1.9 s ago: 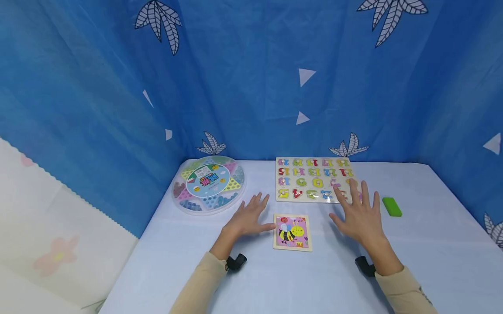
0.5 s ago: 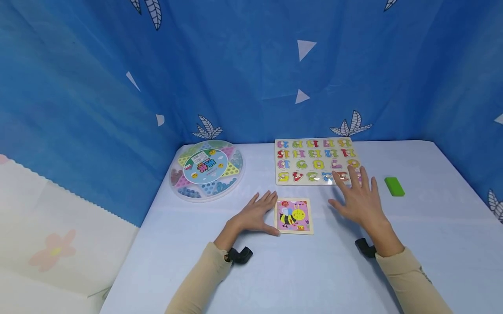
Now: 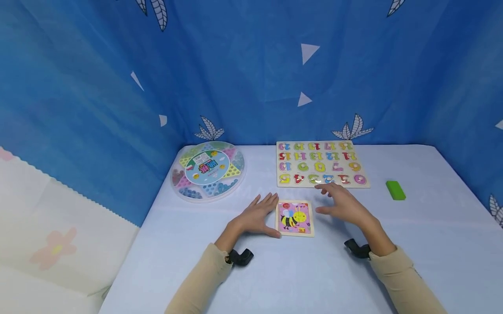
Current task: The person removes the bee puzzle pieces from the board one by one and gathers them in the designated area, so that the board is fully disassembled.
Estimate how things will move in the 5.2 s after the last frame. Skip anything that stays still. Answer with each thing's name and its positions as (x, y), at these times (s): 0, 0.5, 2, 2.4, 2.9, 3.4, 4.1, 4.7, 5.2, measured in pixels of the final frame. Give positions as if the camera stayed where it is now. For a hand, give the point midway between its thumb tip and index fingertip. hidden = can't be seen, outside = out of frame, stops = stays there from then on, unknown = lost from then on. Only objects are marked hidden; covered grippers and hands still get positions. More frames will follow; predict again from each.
pink puzzle piece with red spot: (286, 208) (286, 208) (287, 206) (287, 206) (286, 205) (285, 205) (285, 206) (287, 205) (296, 203)
right hand: (317, 200) (293, 204) (285, 211) (284, 212) (285, 211) (284, 209) (285, 209) (288, 208) (297, 207)

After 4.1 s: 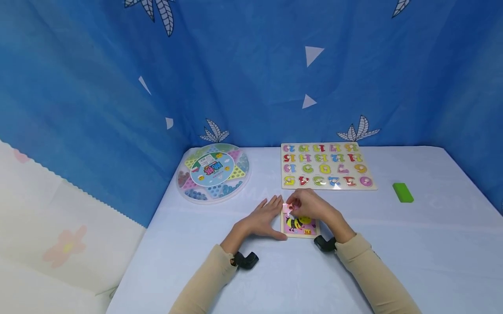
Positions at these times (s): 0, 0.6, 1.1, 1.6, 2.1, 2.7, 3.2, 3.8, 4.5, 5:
pink puzzle piece with red spot: (289, 208) (292, 207) (301, 205) (309, 207) (320, 207) (326, 208) stops
right hand: (289, 211) (293, 210) (302, 209) (312, 210) (322, 210) (326, 210) stops

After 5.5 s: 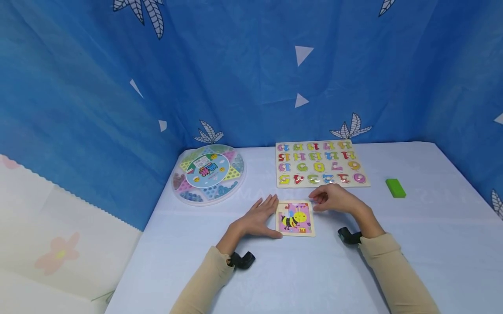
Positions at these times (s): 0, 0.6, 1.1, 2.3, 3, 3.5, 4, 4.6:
right hand: (312, 206) (299, 208) (293, 208) (293, 211) (293, 210) (293, 210) (293, 210) (301, 209)

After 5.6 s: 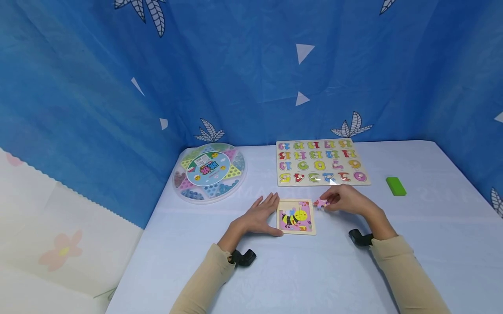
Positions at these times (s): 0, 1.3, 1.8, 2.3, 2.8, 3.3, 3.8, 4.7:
pink puzzle piece with wing tip: (321, 203) (336, 203) (336, 204) (336, 204) hidden hidden hidden hidden
right hand: (324, 207) (337, 207) (337, 206) (337, 205) (327, 207) (313, 208) (303, 210) (303, 211)

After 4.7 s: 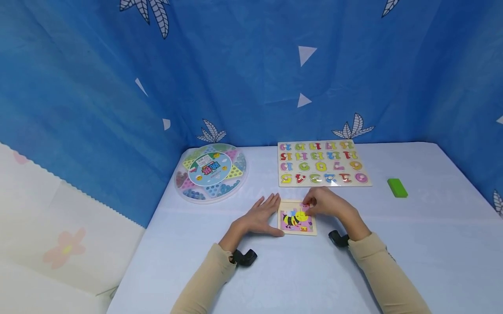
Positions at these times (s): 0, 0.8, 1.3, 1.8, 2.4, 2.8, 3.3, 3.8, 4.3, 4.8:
pink puzzle piece with yellow tab: (306, 208) (306, 207) (305, 207) (306, 207) (307, 208) (308, 208) (322, 205) (341, 202) (351, 204) (353, 206)
right hand: (304, 211) (304, 211) (305, 210) (305, 210) (307, 210) (308, 210) (323, 207) (341, 203) (352, 204) (353, 206)

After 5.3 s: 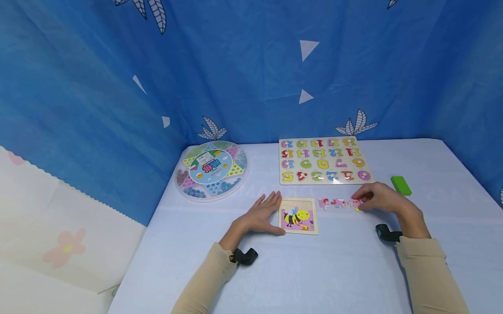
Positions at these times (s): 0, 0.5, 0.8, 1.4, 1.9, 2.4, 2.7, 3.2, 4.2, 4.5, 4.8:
right hand: (356, 205) (356, 206) (356, 206) (354, 203) (333, 204) (319, 207) (306, 208) (291, 212) (287, 217) stops

